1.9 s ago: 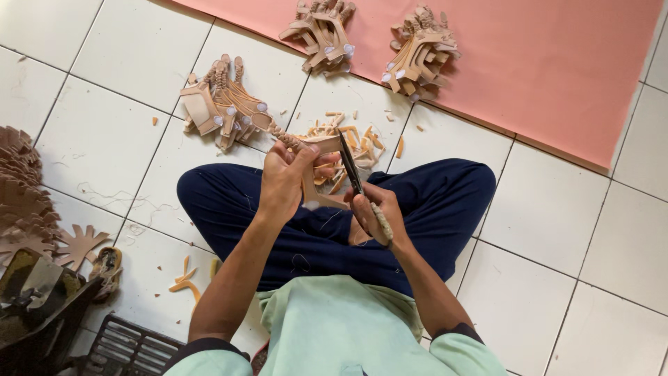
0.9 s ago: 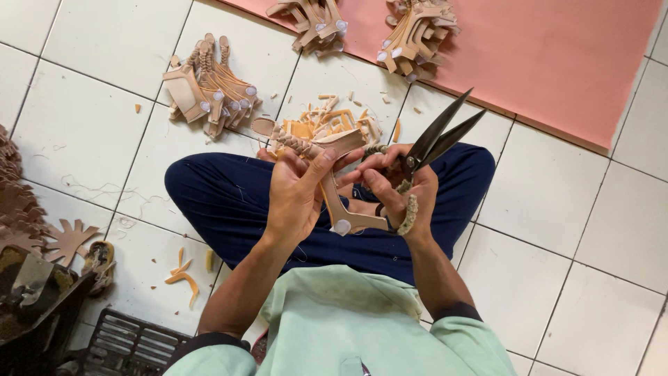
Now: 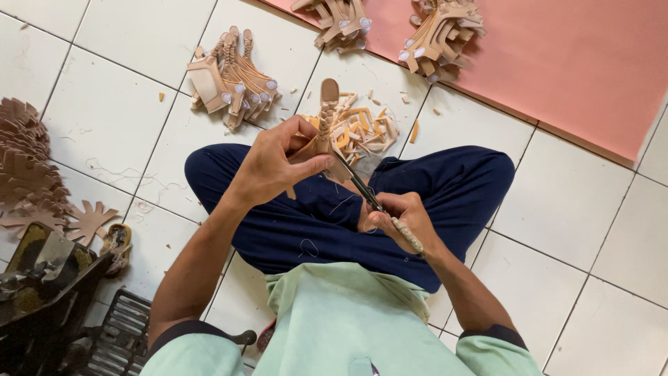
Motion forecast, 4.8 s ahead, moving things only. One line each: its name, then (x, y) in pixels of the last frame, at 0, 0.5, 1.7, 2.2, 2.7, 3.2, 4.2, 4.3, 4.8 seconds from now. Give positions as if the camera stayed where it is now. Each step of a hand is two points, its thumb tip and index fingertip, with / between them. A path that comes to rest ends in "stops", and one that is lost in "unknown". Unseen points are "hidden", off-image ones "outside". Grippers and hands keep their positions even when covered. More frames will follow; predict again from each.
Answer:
large scissors with wrapped handle: (373, 202) (370, 190) (398, 170) (364, 170) (333, 191) (310, 214) (326, 192) stops
tan braided sandal strap: (322, 151) (340, 153) (338, 6) stops
left hand: (329, 162)/(315, 144) (333, 153)/(332, 137) (359, 81)/(353, 58) (298, 245)/(298, 239) (286, 247)/(288, 229) (300, 241)/(300, 236) (302, 242)/(299, 241) (300, 258)/(293, 255) (300, 227)/(299, 226)
right hand: (367, 218)/(373, 221) (372, 206)/(363, 211) (393, 179)/(387, 193) (353, 183)/(362, 169) (323, 208)/(330, 189) (302, 229)/(306, 213) (315, 199)/(317, 196) (310, 205)/(312, 201) (313, 206)/(316, 200)

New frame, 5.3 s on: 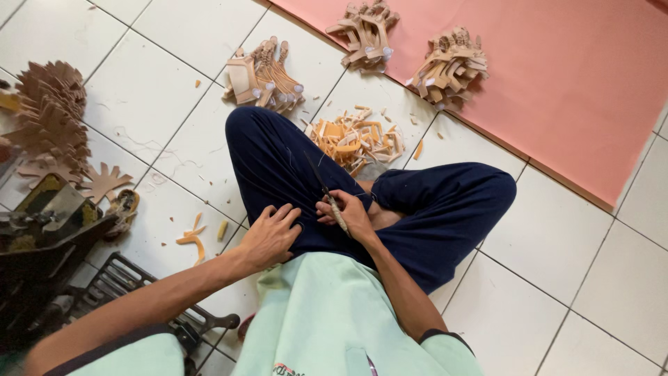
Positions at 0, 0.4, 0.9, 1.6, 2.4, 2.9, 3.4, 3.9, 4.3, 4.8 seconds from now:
large scissors with wrapped handle: (328, 194) (327, 194) (323, 196) (320, 199) (324, 197) (326, 194) (328, 193) (329, 186) (340, 181) (365, 194)
left hand: (287, 254)/(292, 228) (303, 235)/(303, 231) (288, 266)/(282, 263) (276, 259)/(266, 247) (282, 214)/(278, 212) (294, 230)/(290, 223) (296, 223)/(292, 215) (299, 208)/(298, 203) (295, 209)/(299, 175) (258, 69)/(267, 63)
right hand: (317, 201)/(319, 199) (316, 199)/(317, 198) (312, 203)/(314, 201) (311, 208)/(312, 205) (311, 203)/(313, 202) (317, 200)/(318, 203) (315, 192)/(315, 196) (316, 184)/(315, 192) (329, 187)/(326, 191) (357, 197)/(350, 198)

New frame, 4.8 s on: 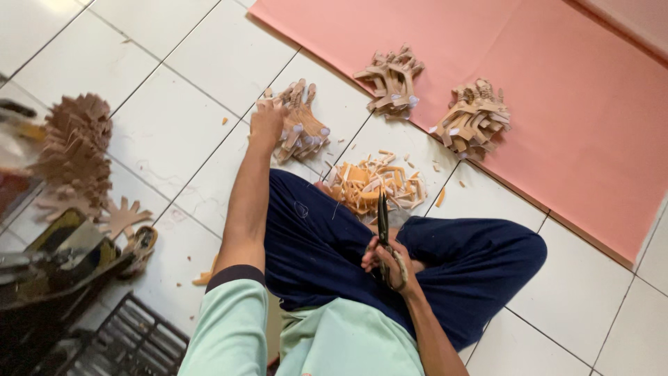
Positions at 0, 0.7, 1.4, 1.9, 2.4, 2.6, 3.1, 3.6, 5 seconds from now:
large scissors with wrapped handle: (383, 238) (382, 204) (410, 207) (478, 180) (422, 211) (420, 211) (448, 189) (417, 203) (449, 183)
tan braided sandal strap: (271, 107) (345, 136) (381, 176) (406, 183) (399, 173) (394, 176) (404, 155) (397, 159) (418, 187)
left hand: (283, 109)/(292, 104) (346, 117)/(350, 107) (381, 154)/(376, 148) (367, 173)/(378, 166) (383, 177)/(381, 159) (385, 182)/(382, 162) (394, 190)/(398, 182) (392, 178)/(391, 174) (404, 192)/(399, 172)
right hand: (375, 242)/(367, 241) (375, 209)/(367, 206) (412, 209)/(391, 220) (440, 181)/(455, 177) (402, 217)/(431, 206) (401, 216)/(431, 207) (412, 202)/(423, 188) (395, 199)/(407, 191) (426, 173)/(440, 167)

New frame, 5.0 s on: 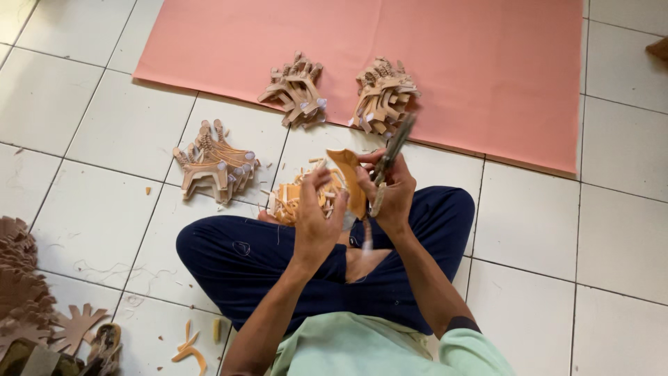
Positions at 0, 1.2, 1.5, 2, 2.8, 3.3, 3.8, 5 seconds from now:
large scissors with wrapped handle: (382, 169) (368, 220) (372, 214) (380, 200) (350, 222) (353, 222) (354, 209) (354, 231)
tan braided sandal strap: (354, 186) (338, 215) (336, 204) (295, 162) (278, 175) (279, 172) (312, 188) (324, 170)
left hand: (345, 194)/(333, 177) (326, 182)/(324, 176) (323, 172)/(315, 168) (308, 174)/(310, 168) (306, 183)/(306, 171) (301, 180)/(305, 172) (329, 192)/(337, 191) (307, 189)/(307, 161)
right hand: (358, 168)/(369, 158) (380, 224)/(364, 238) (356, 222)/(356, 214) (362, 206)/(363, 196) (353, 230)/(343, 236) (350, 232)/(349, 240) (358, 219)/(346, 229) (352, 241)/(346, 240)

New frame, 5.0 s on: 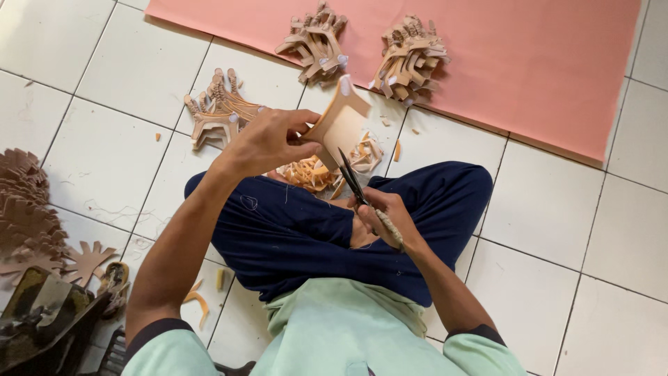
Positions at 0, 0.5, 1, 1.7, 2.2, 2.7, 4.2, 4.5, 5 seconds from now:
large scissors with wrapped handle: (360, 197) (362, 203) (356, 198) (360, 182) (358, 187) (365, 187) (379, 185) (371, 198) (372, 206)
tan braided sandal strap: (336, 131) (344, 135) (341, 127) (353, 130) (344, 146) (353, 151) (321, 134) (323, 148) (324, 158)
left hand: (316, 148)/(320, 120) (324, 160)/(328, 129) (319, 151)/(325, 118) (341, 161)/(334, 120) (333, 138)/(336, 120) (339, 144)/(336, 111) (321, 137)/(316, 122) (327, 152)/(321, 126) (328, 161)/(317, 140)
right hand: (357, 206)/(351, 206) (356, 211)/(360, 221) (359, 209)/(352, 216) (365, 193)/(344, 191) (362, 200)/(353, 210) (365, 197)/(356, 207) (374, 194)/(367, 193) (367, 211)/(364, 208) (364, 216)/(371, 222)

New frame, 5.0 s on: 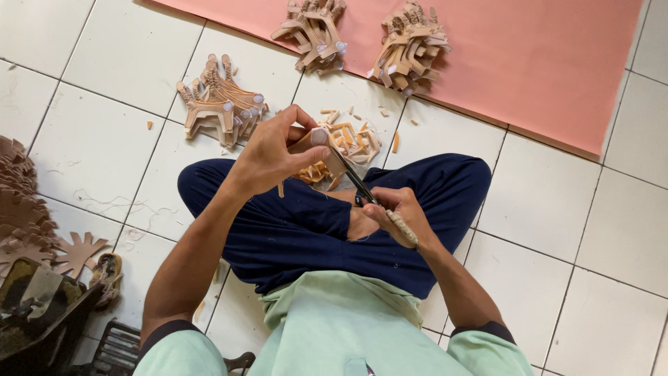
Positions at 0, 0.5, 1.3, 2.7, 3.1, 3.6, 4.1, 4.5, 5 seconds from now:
large scissors with wrapped handle: (369, 197) (363, 194) (367, 194) (390, 171) (373, 150) (367, 154) (327, 167) (338, 161) (399, 138)
tan braided sandal strap: (322, 148) (326, 152) (328, 167) (314, 24) stops
tan braided sandal strap: (207, 110) (207, 110) (207, 110) (207, 110) (209, 105) (200, 105) (284, 123) (309, 135) (319, 146)
left hand: (326, 152)/(314, 130) (321, 146)/(313, 138) (327, 163)/(325, 157) (340, 59)/(346, 54) (245, 110)/(242, 112) (230, 89)/(230, 92) (283, 108)/(280, 107) (308, 121)/(302, 117) (318, 120)/(320, 116)
right hand: (362, 208)/(369, 214) (365, 211)/(356, 211) (352, 212)/(367, 193) (384, 171)/(379, 187) (364, 149)/(364, 164) (353, 150)/(358, 163) (329, 171)/(320, 184) (351, 163)/(331, 184) (363, 147)/(371, 138)

